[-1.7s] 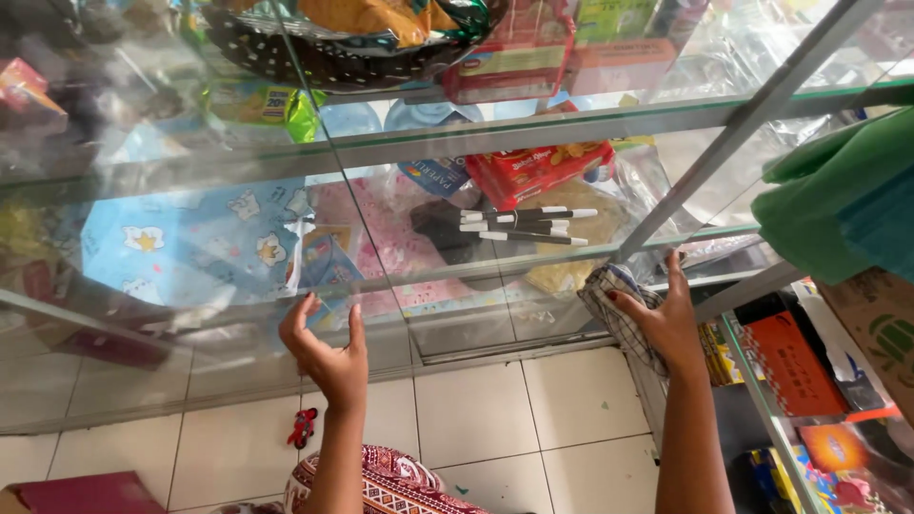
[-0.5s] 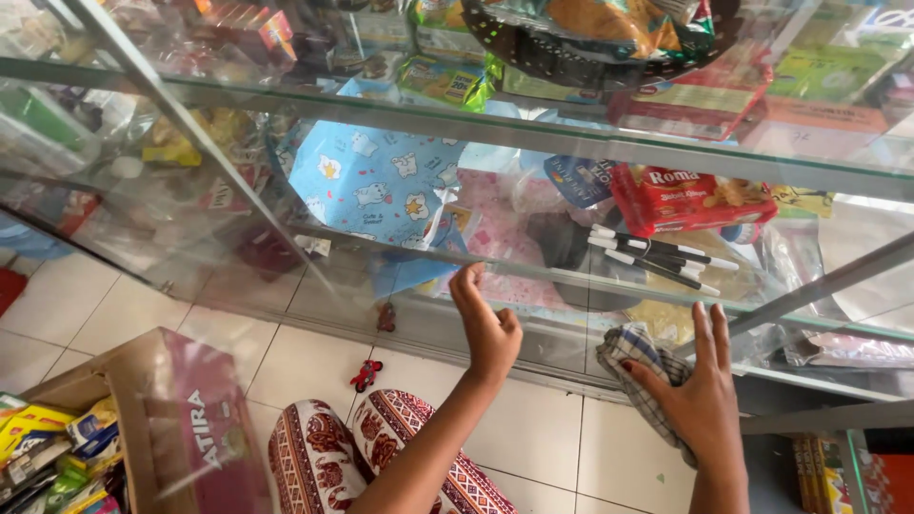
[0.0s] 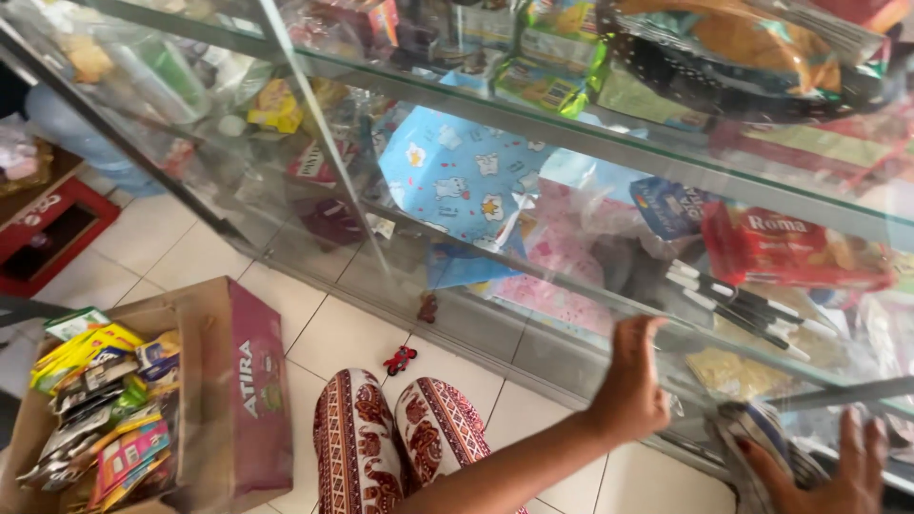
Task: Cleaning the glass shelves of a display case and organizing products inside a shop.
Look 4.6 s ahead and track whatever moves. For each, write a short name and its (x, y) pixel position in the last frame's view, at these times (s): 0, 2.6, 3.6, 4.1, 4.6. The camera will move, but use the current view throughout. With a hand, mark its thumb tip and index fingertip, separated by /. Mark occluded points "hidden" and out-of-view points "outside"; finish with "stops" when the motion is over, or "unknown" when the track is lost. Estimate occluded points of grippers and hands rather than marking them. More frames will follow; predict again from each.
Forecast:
checkered cleaning cloth: (764, 454) (588, 352) (286, 246) (294, 254) (300, 260)
sliding glass door panel: (386, 193) (386, 193) (426, 159) (424, 167) (432, 165)
left hand: (647, 382)/(656, 315) (528, 326)/(490, 268) (245, 176)/(220, 167) (240, 173)/(214, 175) (234, 172)/(207, 167)
right hand: (754, 450)/(851, 413) (568, 357)/(627, 312) (277, 259)/(296, 204) (288, 268)/(305, 218) (294, 274)/(310, 223)

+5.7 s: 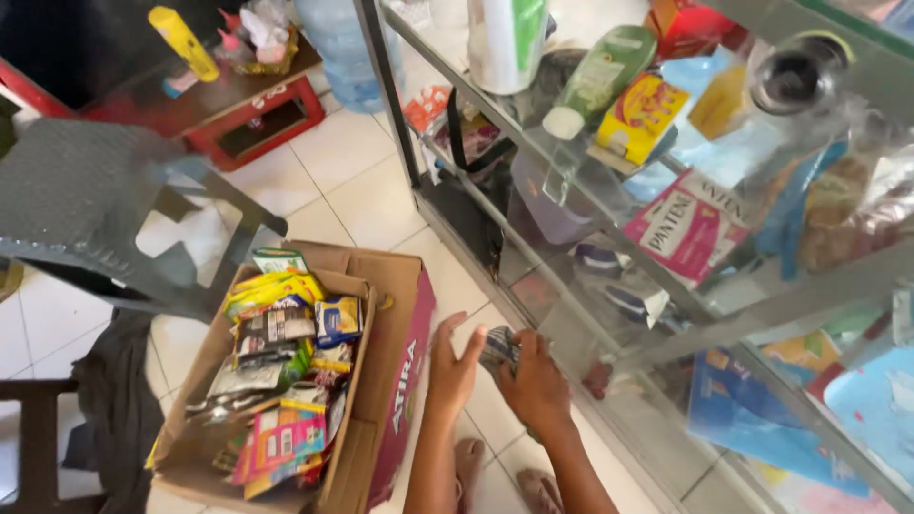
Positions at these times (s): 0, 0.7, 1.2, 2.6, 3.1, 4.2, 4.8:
checkered cleaning cloth: (501, 353) (447, 291) (459, 245) (494, 373) (495, 373) (498, 369) (505, 373)
black bag with strap: (493, 236) (493, 236) (483, 237) (486, 247) (486, 246) (461, 235) (505, 240)
left hand: (478, 337)/(457, 323) (453, 320)/(435, 303) (458, 325)/(440, 304) (501, 287)/(496, 283) (505, 285)/(486, 277) (424, 243)/(445, 227) (512, 277)/(504, 268)
right hand: (499, 368)/(516, 344) (450, 277)/(497, 277) (454, 237)/(480, 251) (488, 363)/(507, 325) (489, 364)/(503, 325) (495, 361)/(503, 324) (499, 368)/(506, 328)

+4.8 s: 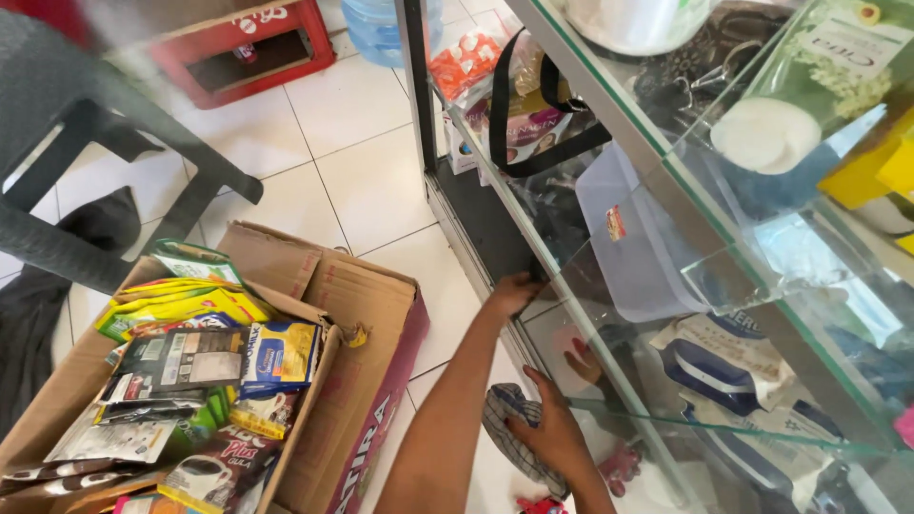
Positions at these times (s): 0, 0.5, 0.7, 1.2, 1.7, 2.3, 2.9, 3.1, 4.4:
checkered cleaning cloth: (517, 433) (515, 452) (522, 477) (611, 461) (575, 442) (517, 316) (468, 175) (445, 141) (400, 82)
sliding glass door panel: (778, 350) (778, 350) (778, 350) (778, 350) (871, 317) (826, 276) (756, 225) (732, 206) (662, 171)
left hand: (541, 290)/(531, 276) (522, 310)/(528, 303) (510, 350)/(510, 316) (521, 470)/(510, 417) (552, 452)/(526, 404) outside/(621, 435) (610, 479)/(584, 370) (595, 471)/(588, 364) (537, 415)/(491, 334)
right hand: (510, 424)/(529, 368) (514, 445)/(523, 392) (516, 483)/(533, 412) (596, 471)/(785, 349) (574, 432)/(772, 320) (522, 315)/(650, 195) (461, 167)/(555, 58) (438, 133)/(520, 18) (390, 64)/outside

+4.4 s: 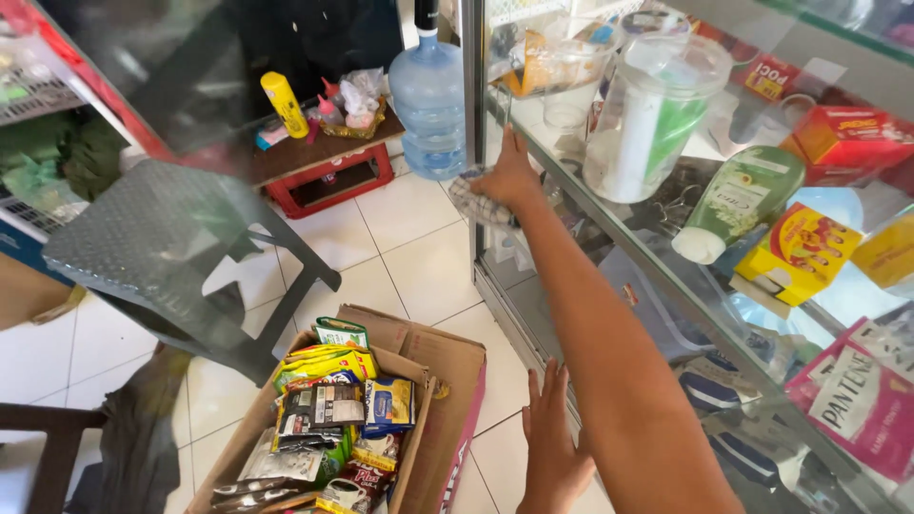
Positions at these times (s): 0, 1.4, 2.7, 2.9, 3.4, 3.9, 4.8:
checkered cleaning cloth: (478, 198) hidden hidden hidden hidden hidden outside
sliding glass door panel: (671, 243) (887, 297) stops

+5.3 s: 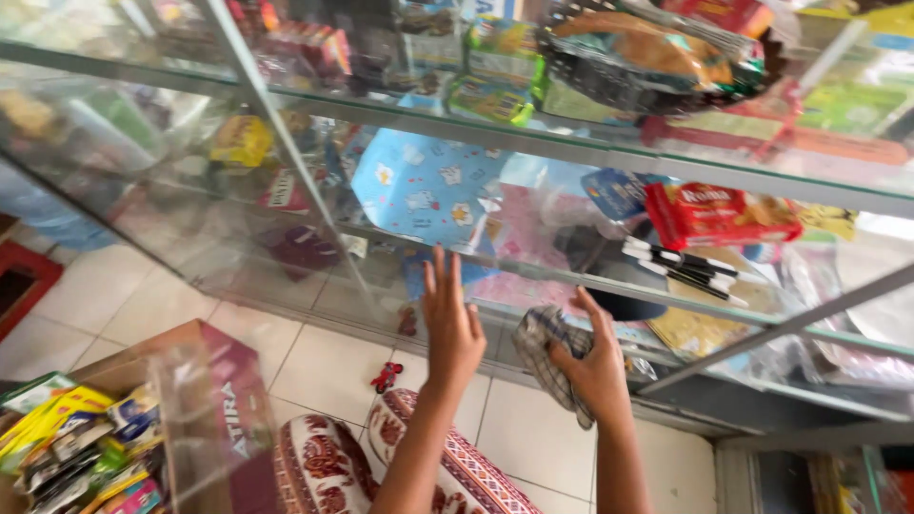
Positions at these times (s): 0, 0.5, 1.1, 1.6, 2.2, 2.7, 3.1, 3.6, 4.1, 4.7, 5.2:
checkered cleaning cloth: (551, 357) (558, 355) (557, 365) (552, 363) (708, 385) (763, 470) (749, 465) (757, 490) (777, 449) (695, 492) (743, 428)
red Roma biscuit pack: (721, 214) (721, 214) (721, 214) (721, 214) (721, 214) (721, 214) (748, 216) (760, 199) (781, 312) (694, 399) (683, 405)
sliding glass door panel: (414, 193) (421, 190) (402, 180) (382, 171) (397, 183) (452, 200) stops
left hand: (472, 309)/(457, 257) (499, 312)/(490, 260) (526, 308)/(520, 255) (530, 312)/(527, 259) (588, 326)/(583, 269) (706, 328)/(744, 280) (730, 239)/(715, 179) (757, 229)/(765, 168) (785, 359)/(774, 280) (664, 415)/(645, 374) (648, 439)/(626, 391)
right hand: (554, 350)/(583, 289) (560, 350)/(602, 286) (549, 357)/(577, 285) (533, 352)/(569, 281) (703, 382)/(705, 346) (770, 458)/(779, 425) (759, 472)/(767, 445) (772, 505)/(784, 487) (836, 456)/(834, 434) (754, 447)/(757, 417) (731, 467)/(748, 432)

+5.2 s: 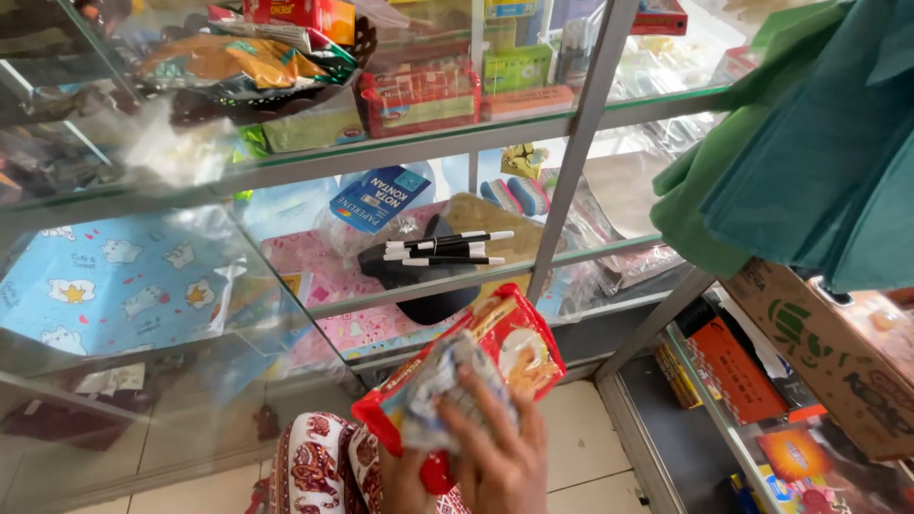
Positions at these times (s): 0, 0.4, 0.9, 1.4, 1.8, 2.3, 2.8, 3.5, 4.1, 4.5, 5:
checkered cleaning cloth: (450, 393) (471, 403) (612, 506) (487, 458) (523, 409) (542, 360) (591, 405) (557, 425) (649, 440) (626, 446) (526, 475)
red Roma biscuit pack: (464, 378) (457, 385) (539, 406) (468, 404) (482, 416) (508, 453) (504, 431) (467, 400) (461, 382) (523, 395) (499, 411)
left hand: (426, 434)/(406, 396) (426, 437)/(416, 397) (461, 398)/(470, 353) (463, 455)/(497, 437) (457, 416)/(505, 407) (505, 446)/(496, 358) (457, 434)/(491, 397) (452, 404)/(433, 366) (444, 403)/(425, 367) (500, 418)/(470, 369) (481, 412)/(485, 374)
right hand: (459, 432)/(445, 396) (490, 439)/(488, 394) (633, 459)/(619, 410) (497, 490)/(492, 453) (515, 459)/(533, 411) (532, 407)/(531, 353) (574, 424)/(586, 386) (532, 460)/(553, 404) (643, 461)/(652, 436) (562, 476)/(592, 438) (514, 511)/(525, 483)

